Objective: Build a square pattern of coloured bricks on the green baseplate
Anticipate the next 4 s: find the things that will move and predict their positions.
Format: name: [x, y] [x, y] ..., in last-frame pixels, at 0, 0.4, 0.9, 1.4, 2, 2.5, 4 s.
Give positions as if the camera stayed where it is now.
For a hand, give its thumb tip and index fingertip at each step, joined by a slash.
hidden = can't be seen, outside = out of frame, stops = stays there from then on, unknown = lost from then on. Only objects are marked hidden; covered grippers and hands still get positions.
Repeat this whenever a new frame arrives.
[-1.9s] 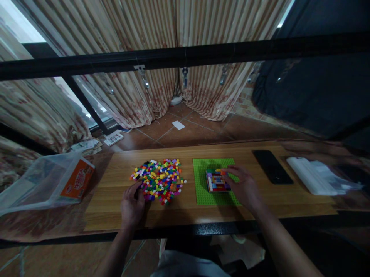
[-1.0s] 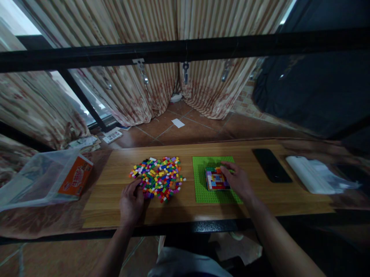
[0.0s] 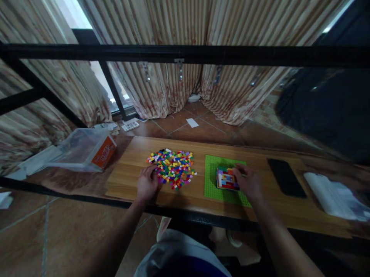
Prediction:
right hand: [234, 168]/[233, 166] [205, 182]/[201, 178] [186, 171]/[182, 171] [177, 170]/[175, 172] [179, 168]/[177, 171] [178, 170]/[177, 172] [230, 171]/[229, 170]

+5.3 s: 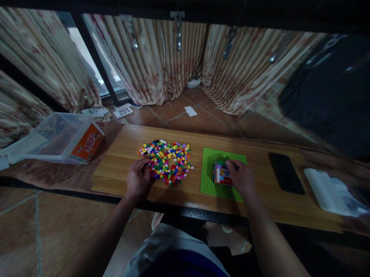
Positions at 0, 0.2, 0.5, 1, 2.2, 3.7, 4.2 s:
left hand: [148, 166]/[151, 162] [148, 166]/[151, 162] [147, 166]/[152, 162] [145, 167]/[151, 162] [140, 169]/[148, 162] [146, 169]/[153, 165] [147, 168]/[152, 165]
right hand: [227, 162]/[226, 163] [226, 162]/[224, 163] [232, 161]/[229, 162] [205, 183]/[202, 178] [185, 183]/[184, 179] [171, 157]/[168, 158] [184, 147]/[184, 144]

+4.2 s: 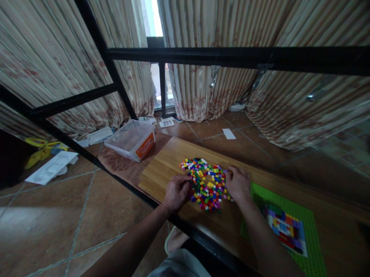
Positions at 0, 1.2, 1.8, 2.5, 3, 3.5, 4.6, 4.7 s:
white brick: [204, 161] [204, 161] [204, 161] [203, 164] [202, 167] [219, 176] hidden hidden
right hand: [227, 172]/[226, 169] [215, 174]/[209, 173] [207, 162]/[204, 161] [202, 165]/[198, 166] [204, 169]/[199, 168] [224, 181]/[218, 174] [329, 270]/[330, 266] [330, 273]/[331, 272]

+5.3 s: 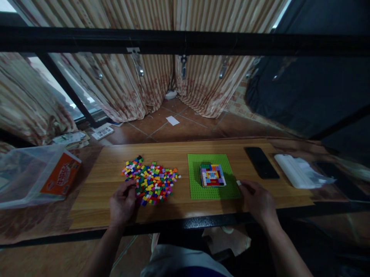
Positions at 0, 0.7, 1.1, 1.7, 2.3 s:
white brick: [238, 182] [214, 171] [215, 171] [214, 171] [211, 174]
right hand: [240, 184]/[238, 182] [217, 171]/[213, 173] [215, 171]/[217, 169] [215, 169]/[218, 169] [233, 181]/[233, 180]

